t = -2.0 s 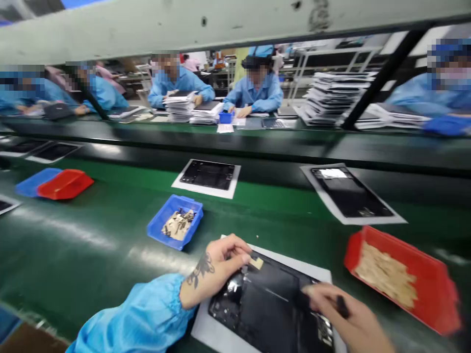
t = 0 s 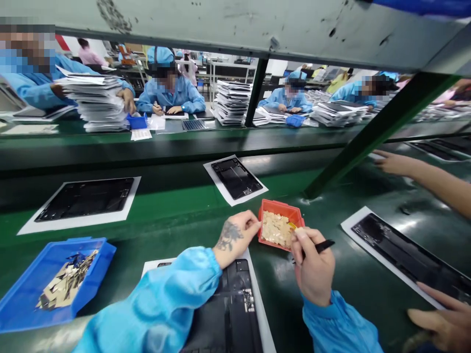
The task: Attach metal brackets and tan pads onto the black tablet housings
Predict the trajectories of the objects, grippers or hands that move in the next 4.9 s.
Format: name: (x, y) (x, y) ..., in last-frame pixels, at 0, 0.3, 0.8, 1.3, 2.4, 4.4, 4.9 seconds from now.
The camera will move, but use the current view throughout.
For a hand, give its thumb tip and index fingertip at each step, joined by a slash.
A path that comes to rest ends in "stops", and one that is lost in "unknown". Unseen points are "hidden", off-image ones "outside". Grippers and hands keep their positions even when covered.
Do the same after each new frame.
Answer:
black tweezers: (318, 249) (312, 247) (285, 250) (280, 253) (276, 252) hidden (200, 301)
small tan-and-amber adhesive part with thin wire: (293, 227) (290, 228) (259, 244) (252, 245) (252, 250) (180, 277) (182, 281)
left hand: (259, 225)/(255, 231) (270, 224)/(276, 223) (258, 242)/(256, 247) (251, 241)/(253, 246) (249, 248)/(253, 256) (172, 275)/(190, 265) (175, 279)/(192, 269)
right hand: (297, 229)/(294, 236) (293, 232)/(291, 240) (265, 243)/(268, 256) (260, 245)/(256, 246) (256, 249)/(251, 256) unknown

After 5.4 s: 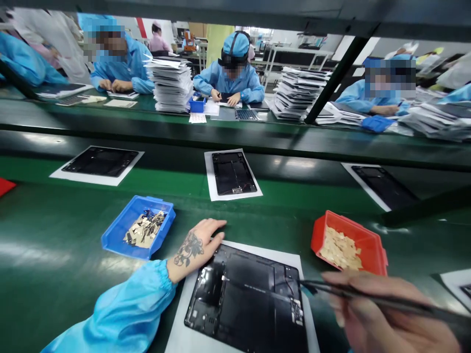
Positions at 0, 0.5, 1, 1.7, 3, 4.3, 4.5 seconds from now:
black tablet housing: (249, 302) (254, 312) (249, 304) (250, 314) stops
white protective sheet: (246, 302) (251, 310) (248, 303) (249, 311) stops
black tweezers: (285, 274) (280, 252) (237, 242) (235, 245) (234, 246) (240, 252) (236, 255)
small tan-and-amber adhesive part with thin wire: (256, 274) (252, 271) (216, 263) stops
left hand: (226, 234)/(229, 224) (202, 264)/(209, 259) (209, 287)/(219, 279) (208, 283)/(218, 277) (208, 278)/(215, 264) stops

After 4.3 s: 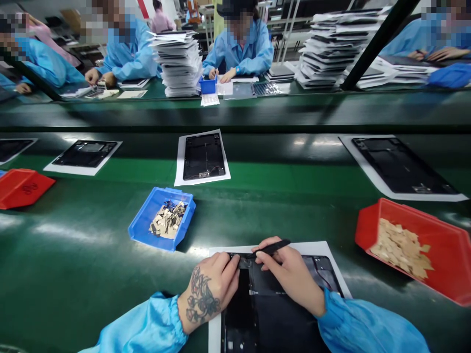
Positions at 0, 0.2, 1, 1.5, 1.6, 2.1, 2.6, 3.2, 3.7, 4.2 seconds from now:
black tweezers: (270, 248) (266, 252) (271, 253) (273, 252) (273, 249) (272, 246) (272, 249) (271, 252) (272, 249) (267, 269)
right hand: (259, 251)/(258, 251) (255, 253)/(255, 254) (259, 255)/(258, 253) (259, 251)/(258, 252) (259, 249)/(259, 250) (260, 247)/(261, 248) (261, 248)/(261, 250) (261, 251)/(259, 252) (261, 250)/(255, 247) (253, 265)/(248, 267)

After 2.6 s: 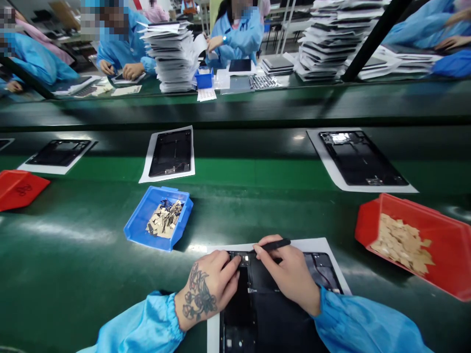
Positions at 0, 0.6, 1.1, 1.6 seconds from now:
black tweezers: (270, 246) (269, 250) (270, 246) (265, 267)
right hand: (259, 246)/(259, 248) (259, 249)/(257, 250) (259, 248)/(253, 245) (251, 264)/(246, 265)

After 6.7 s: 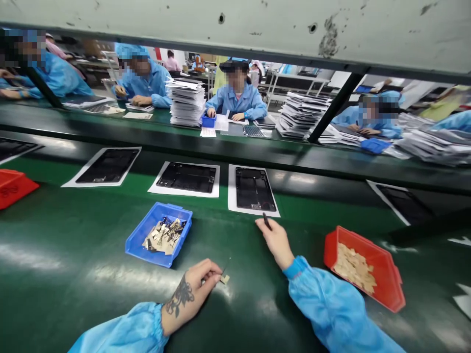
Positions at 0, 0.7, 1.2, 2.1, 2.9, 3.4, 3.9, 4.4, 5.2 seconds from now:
black tablet housing: (254, 189) (248, 188) (246, 186) hidden (263, 292) (264, 322) (255, 328) stops
white protective sheet: (252, 191) (246, 190) (244, 188) hidden (260, 299) (263, 329) (252, 330) stops
black tweezers: (266, 222) hidden hidden hidden (307, 270) (300, 275) (315, 306) (372, 313) (418, 305)
small tan-and-amber adhesive part with thin wire: (224, 278) (226, 278) (225, 277) (218, 266) (225, 287) outside (249, 304) (348, 301) (387, 288)
left hand: (220, 276)/(221, 278) (219, 276)/(222, 281) (219, 274)/(222, 279) (210, 265)/(210, 264) (223, 281)/(218, 281) (215, 338)/(208, 340) (241, 298)/(236, 298) (348, 295)/(342, 293) (396, 293)/(378, 287)
right hand: (258, 217)/(258, 222) (265, 201)/(270, 203) (262, 196)/(265, 202) unknown

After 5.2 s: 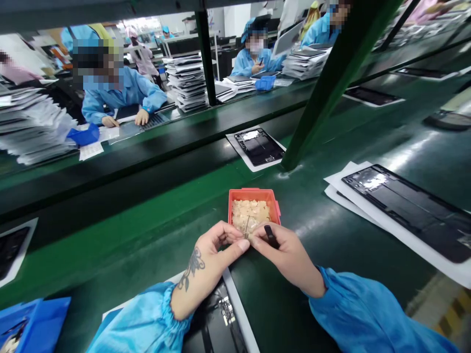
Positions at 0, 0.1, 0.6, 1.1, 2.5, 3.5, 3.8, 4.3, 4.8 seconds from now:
black tweezers: (270, 236) (269, 238) (276, 225) (281, 224) (266, 241) (269, 229) (274, 238) (100, 324) outside
small tan-and-amber adhesive part with thin wire: (247, 236) (247, 237) (253, 226) (257, 220) (245, 238) (216, 246) (180, 281) (92, 344) (79, 338)
left hand: (248, 241)/(242, 241) (249, 244)/(241, 243) (234, 224)/(233, 229) (241, 218)/(247, 218) (243, 239)/(247, 241) (210, 244)/(209, 220) (173, 280)/(183, 274) (82, 344)/(104, 325) (78, 335)/(99, 317)
right hand: (252, 237)/(255, 246) (252, 238)/(255, 247) (261, 223)/(265, 234) (266, 221)/(269, 232) (250, 237)/(249, 246) (266, 224)/(259, 217) (263, 229)/(250, 227) (85, 346)/(91, 330) outside

